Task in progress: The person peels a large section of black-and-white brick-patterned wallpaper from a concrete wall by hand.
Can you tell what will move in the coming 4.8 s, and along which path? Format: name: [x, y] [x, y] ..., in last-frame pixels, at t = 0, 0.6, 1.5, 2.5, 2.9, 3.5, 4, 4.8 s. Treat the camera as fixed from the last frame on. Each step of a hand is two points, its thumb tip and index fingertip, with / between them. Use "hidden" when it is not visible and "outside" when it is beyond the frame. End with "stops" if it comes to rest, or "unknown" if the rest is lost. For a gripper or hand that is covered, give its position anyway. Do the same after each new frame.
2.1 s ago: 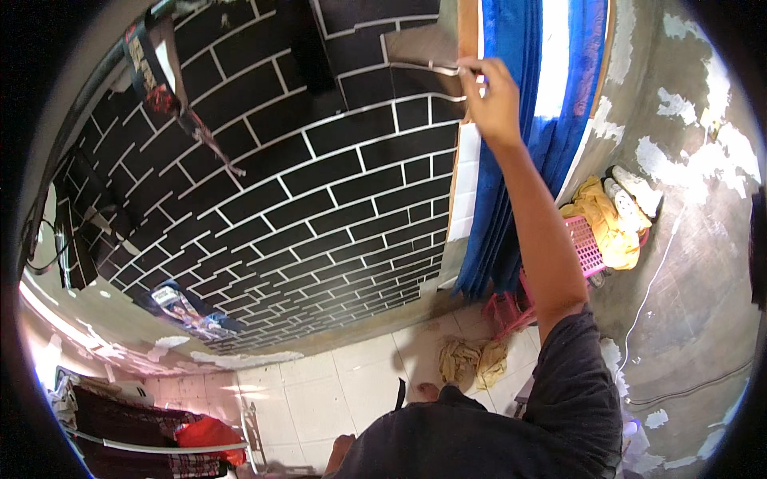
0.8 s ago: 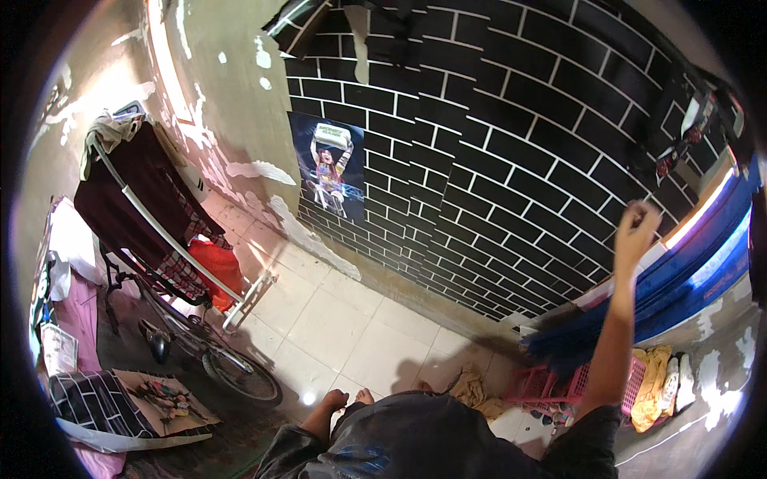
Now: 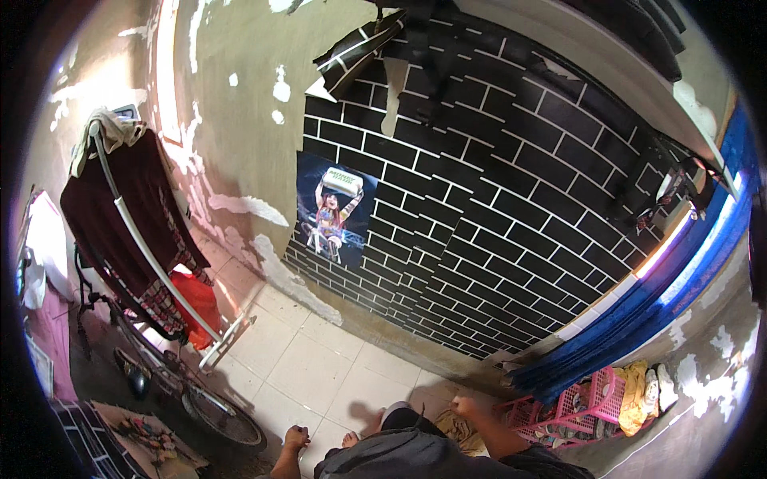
black-and-white brick-patterned wallpaper sheet: [350, 120] [350, 120] [367, 80] [372, 86] [361, 98] [365, 78] [367, 79] [387, 104]
left hand: [306, 427]/[305, 432] [295, 227]/[288, 231] [330, 20]/[329, 27] [338, 3]/outside [327, 34]/[330, 38] outside outside outside
right hand: [448, 405]/[451, 405] [401, 377]/[408, 377] [371, 224]/[374, 225] [393, 127]/[401, 120] [389, 113]/[397, 102] [416, 47]/[428, 31] [431, 25]/[450, 13] [430, 20]/[439, 8]

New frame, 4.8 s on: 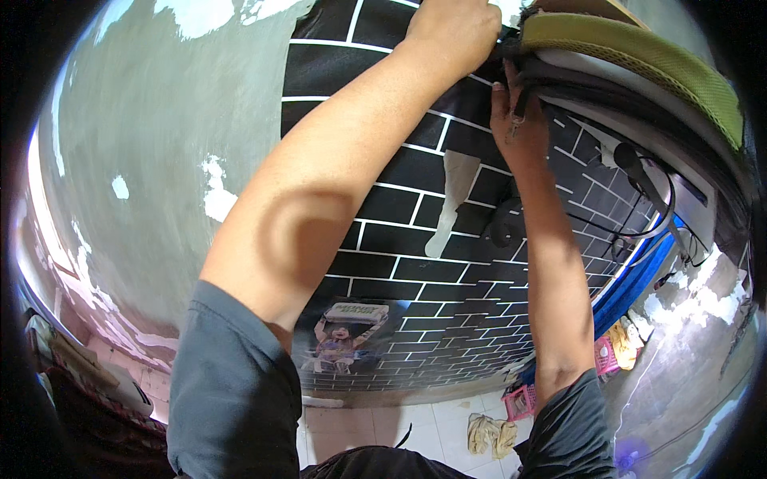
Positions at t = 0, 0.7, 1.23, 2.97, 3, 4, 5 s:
black-and-white brick-patterned wallpaper sheet: [389, 192] [403, 189] [403, 192] [362, 216] [348, 215] [379, 223] [369, 171]
left hand: [478, 23]/[478, 17] [504, 31]/[512, 22] [510, 41]/[513, 36] [329, 119]/[281, 87] [319, 135]/[271, 105] [406, 134]/[402, 105] outside
right hand: [494, 86]/[505, 67] [498, 80]/[499, 83] [495, 87]/[499, 87] [482, 86]/[505, 66] [478, 85]/[501, 66] [458, 201]/[462, 191] [491, 90]/[503, 67]

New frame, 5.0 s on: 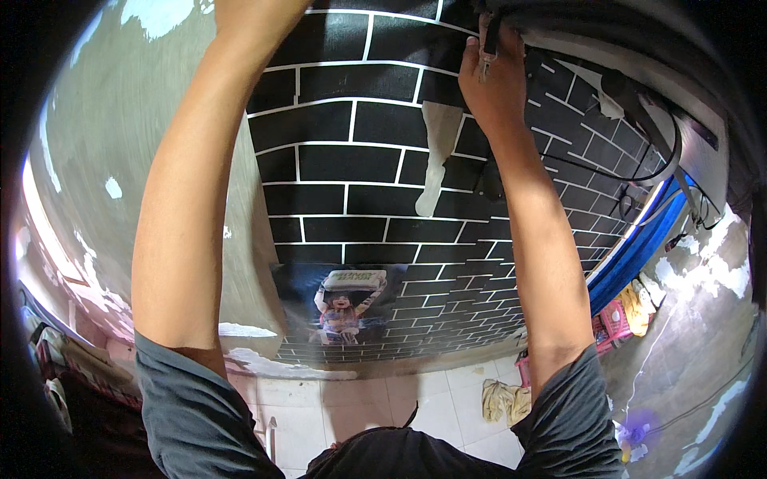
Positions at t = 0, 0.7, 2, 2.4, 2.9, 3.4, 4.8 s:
black-and-white brick-patterned wallpaper sheet: [348, 132] [390, 131] [373, 154] [377, 161] [374, 159] [379, 154] [390, 167]
left hand: outside outside outside [466, 0]/outside [462, 14]/outside [452, 23]/[445, 6] [423, 102]/[442, 88]
right hand: [471, 40]/[481, 17] [468, 34]/[475, 20] [473, 40]/[476, 30] [475, 54]/[484, 29] [478, 58]/[493, 31] [487, 59]/[502, 29] [489, 78]/[501, 45]

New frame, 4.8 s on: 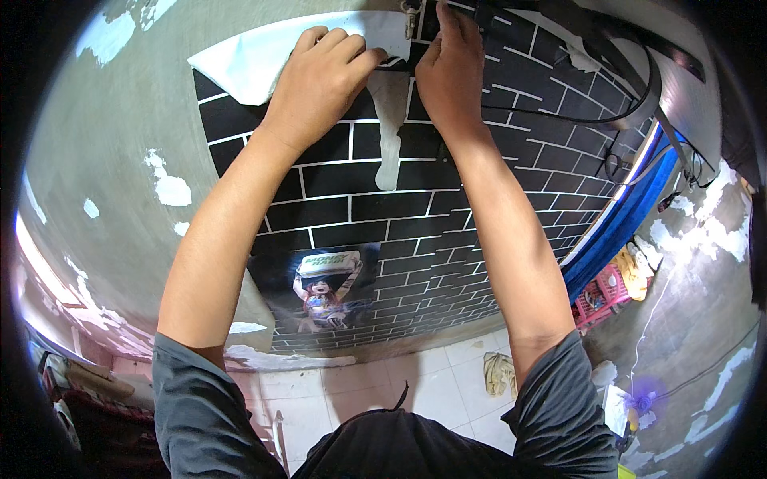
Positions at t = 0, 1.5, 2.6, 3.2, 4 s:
black-and-white brick-patterned wallpaper sheet: [336, 144] [314, 111] [325, 163] [288, 188] [279, 183]
left hand: [363, 71]/[380, 53] [351, 158]/[374, 134] [350, 236]/[364, 213] [326, 287]/[298, 252] [239, 203]/[191, 172]
right hand: [434, 36]/outside [390, 119]/[388, 129] [380, 206]/[381, 208] [409, 147]/[400, 140] [310, 94]/[300, 77]

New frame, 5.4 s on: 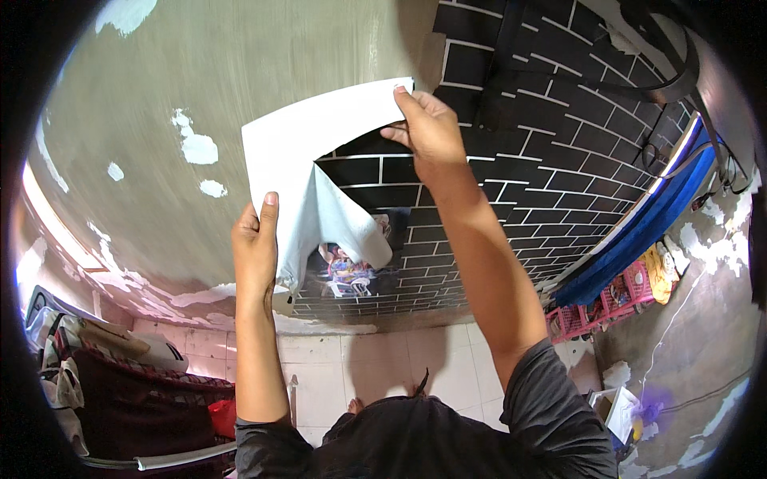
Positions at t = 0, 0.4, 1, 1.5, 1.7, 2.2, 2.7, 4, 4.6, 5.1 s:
black-and-white brick-patterned wallpaper sheet: [312, 150] [319, 170] [335, 203] [342, 217] [337, 213] [340, 224] [345, 228] [376, 201] [343, 210] [341, 210]
left hand: [271, 193]/[284, 195] [273, 225]/[284, 229] [288, 278]/[295, 282] [311, 298]/[316, 300] [314, 301]/[320, 304] [331, 315]/[337, 319] [338, 326]/[343, 333] [374, 213]/[358, 204] [408, 167]/[408, 155] [411, 172]/[412, 158]
right hand: [398, 88]/[385, 100] [393, 151]/[390, 167] [395, 221]/[395, 233] [429, 183]/[408, 189] [403, 157]/[400, 165] [403, 176]/[403, 187] [406, 196]/[405, 206] [428, 163]/[435, 165] [423, 159]/[433, 163] [421, 160]/[434, 162]

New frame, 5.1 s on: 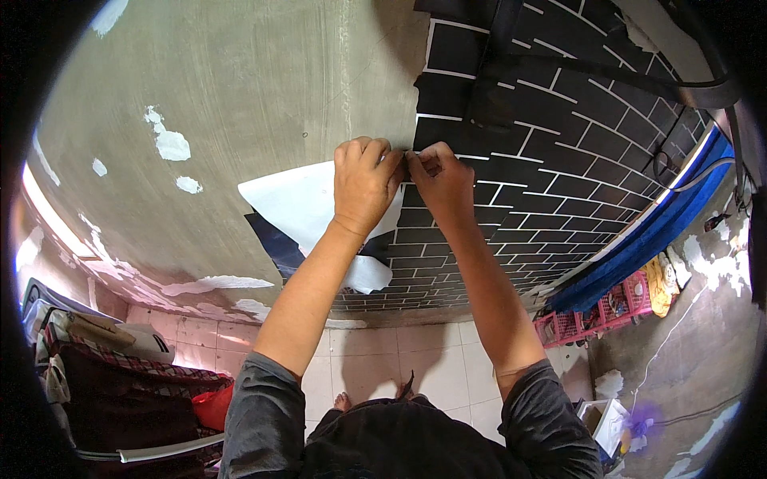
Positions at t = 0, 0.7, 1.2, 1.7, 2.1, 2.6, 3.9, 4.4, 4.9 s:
black-and-white brick-patterned wallpaper sheet: [318, 210] [309, 211] [330, 211] [321, 208] [321, 211] [321, 212] [322, 221] [329, 225] [324, 228]
left hand: [397, 169]/[397, 154] [381, 189]/[375, 164] [270, 214]/[264, 220] [270, 222]/[277, 224] [267, 217]/[271, 228] [269, 218]/[272, 230] [273, 232]/[275, 234] [272, 225]/[273, 227] [278, 224]/[276, 226]
right hand: [409, 156]/[424, 159] [401, 179]/[404, 178] [385, 179]/[386, 194] [375, 183]/[376, 193] [371, 187]/[374, 195] [370, 198]/[374, 207] [376, 218]/[379, 227] [376, 214]/[380, 215] [373, 213]/[379, 208]

